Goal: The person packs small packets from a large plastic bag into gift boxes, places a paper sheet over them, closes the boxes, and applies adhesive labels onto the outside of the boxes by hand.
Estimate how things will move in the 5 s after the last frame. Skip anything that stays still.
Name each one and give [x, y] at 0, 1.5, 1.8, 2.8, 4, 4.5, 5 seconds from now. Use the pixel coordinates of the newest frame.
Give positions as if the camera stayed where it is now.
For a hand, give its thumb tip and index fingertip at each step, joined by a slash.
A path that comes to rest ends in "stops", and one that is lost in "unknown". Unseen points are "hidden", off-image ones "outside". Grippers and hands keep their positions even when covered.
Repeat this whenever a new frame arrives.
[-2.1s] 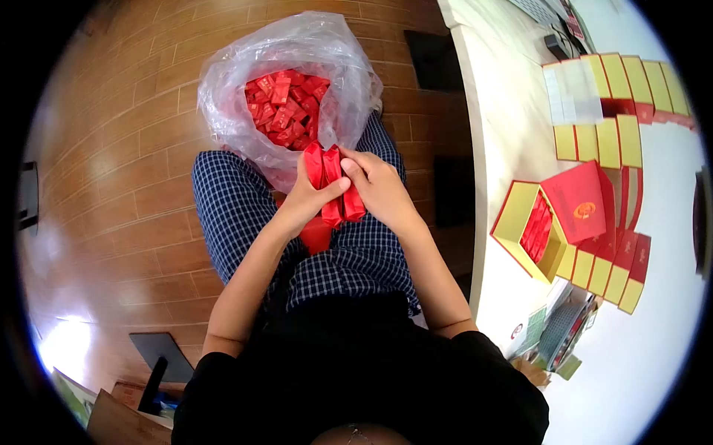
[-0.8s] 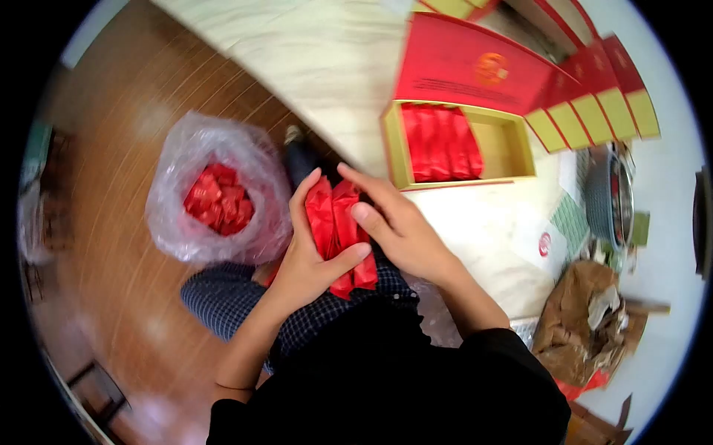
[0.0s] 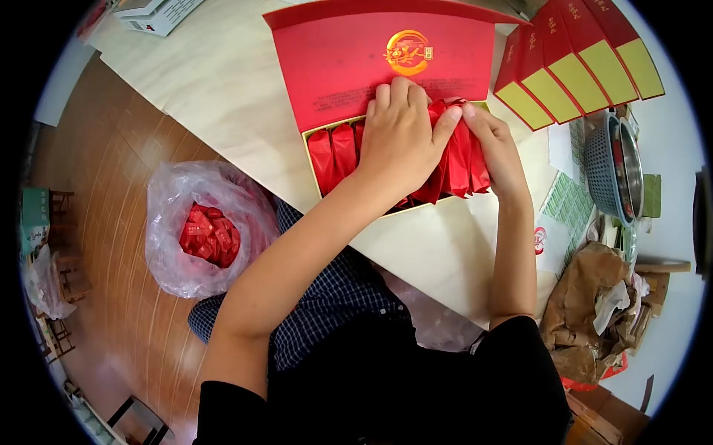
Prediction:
bunch of red foil packets: [455, 154] [394, 161] hidden hidden hidden hidden hidden
bunch of red foil packets: hidden hidden hidden hidden [176, 240] [160, 252] [157, 245]
left hand: [456, 116]/[419, 105] [338, 221]/[307, 171] [173, 245]/[174, 233] [154, 257]/[154, 251] [169, 233]/[178, 232] [154, 254]/[160, 246] [148, 250]/[158, 246]
right hand: [470, 104]/[451, 105] [411, 110]/[429, 95] [210, 175]/[215, 147] [248, 244]/[246, 239] [164, 232]/[170, 230] [167, 257]/[165, 254] [160, 253]/[157, 245]

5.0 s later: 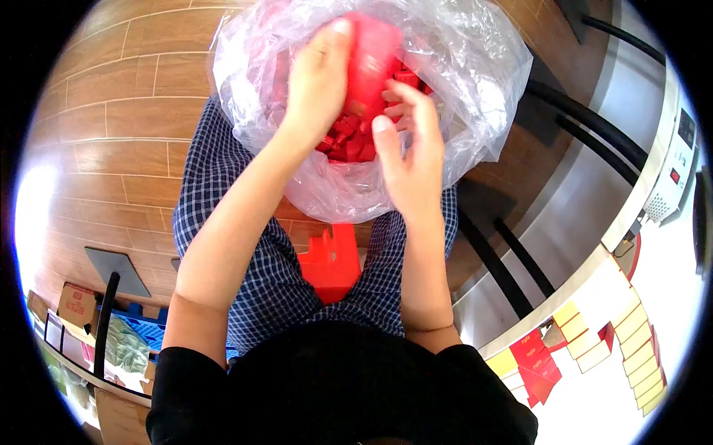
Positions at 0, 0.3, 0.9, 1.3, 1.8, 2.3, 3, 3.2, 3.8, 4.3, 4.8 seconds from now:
bunch of red foil packets: [371, 63] [433, 98] [397, 110] [380, 116] [367, 76] [307, 51] [320, 73] [316, 72] [351, 89] [317, 59] [370, 101]
left hand: [347, 25]/[359, 52] [357, 24]/[386, 52] [407, 71]/[413, 79] [388, 80]/[376, 85] [390, 99]/[352, 42] [333, 34]/[316, 50] [319, 38]/[302, 54] [310, 37]/[307, 53] [374, 65]/[335, 53] [327, 29]/[302, 41] [404, 87]/[376, 63]
right hand: [373, 117]/[393, 98] [463, 103]/[463, 81] [408, 84]/[397, 76] [437, 80]/[411, 83] [373, 110]/[370, 105] [341, 60]/[368, 64] [352, 84]/[368, 83] [340, 76]/[346, 81] [369, 100]/[361, 90] [337, 85]/[363, 68] [419, 160]/[413, 148]

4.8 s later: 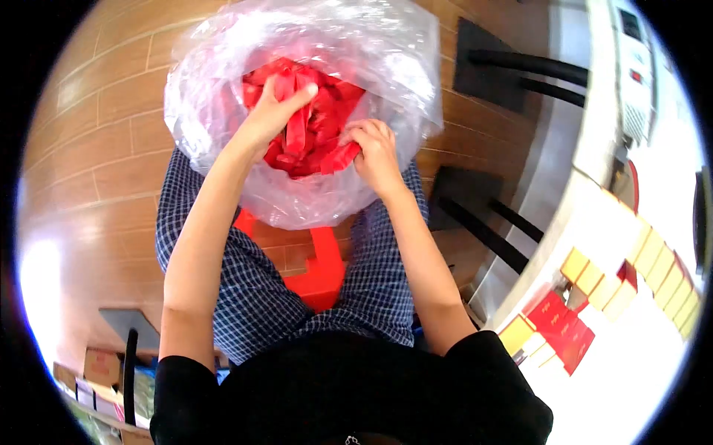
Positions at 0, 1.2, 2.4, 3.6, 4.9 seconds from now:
bunch of red foil packets: [293, 110] [397, 389] [522, 351] [523, 351] hidden
left hand: [312, 87]/[293, 78] [408, 389]/[415, 364] [535, 347]/[539, 335] [518, 356]/[535, 336] [193, 76]/[201, 65]
right hand: [358, 149]/[348, 140] [416, 385]/[412, 361] [538, 348]/[533, 339] [532, 335]/[538, 323] [267, 72]/[280, 40]

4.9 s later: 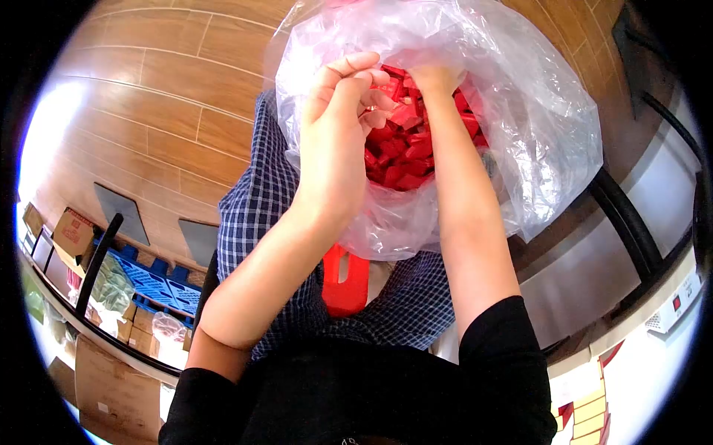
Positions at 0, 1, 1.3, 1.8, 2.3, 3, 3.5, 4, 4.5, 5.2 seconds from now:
small bunch of red foil packets: hidden [435, 347] [443, 434] outside outside [471, 426] [473, 426] [478, 420] [469, 419] [467, 410]
left hand: [359, 74]/[373, 58] [483, 323]/[489, 253] [412, 398]/[430, 366] outside outside [470, 414]/[474, 413] [468, 412]/[470, 408] [472, 412]/[475, 410] [476, 412]/[479, 410] [478, 409]/[481, 409]
right hand: [403, 61]/[435, 37] [444, 358]/[471, 324] [435, 431]/[459, 439] outside outside [476, 428]/[479, 432] [477, 426]/[481, 431] [479, 420]/[487, 423] [476, 418]/[483, 420] [485, 413]/[485, 409]

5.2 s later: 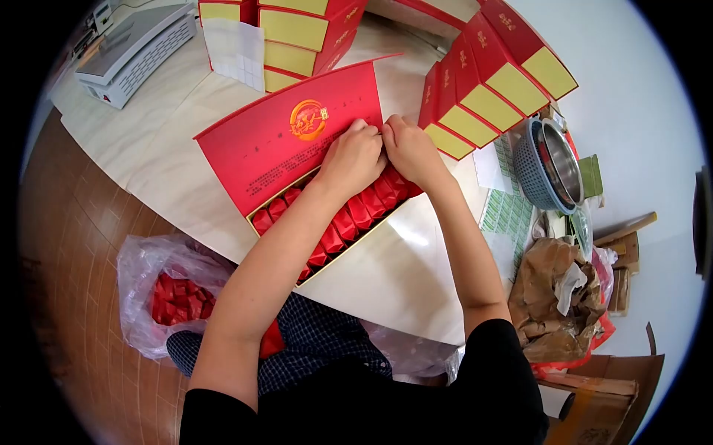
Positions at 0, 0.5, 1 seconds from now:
small bunch of red foil packets: [399, 169] [399, 166] [389, 182]
left hand: [379, 155]/[376, 147] [385, 172]/[383, 168] [383, 132]/[385, 134]
right hand: [383, 130]/[388, 129] [390, 116]/[377, 132] [375, 128]/[395, 114]

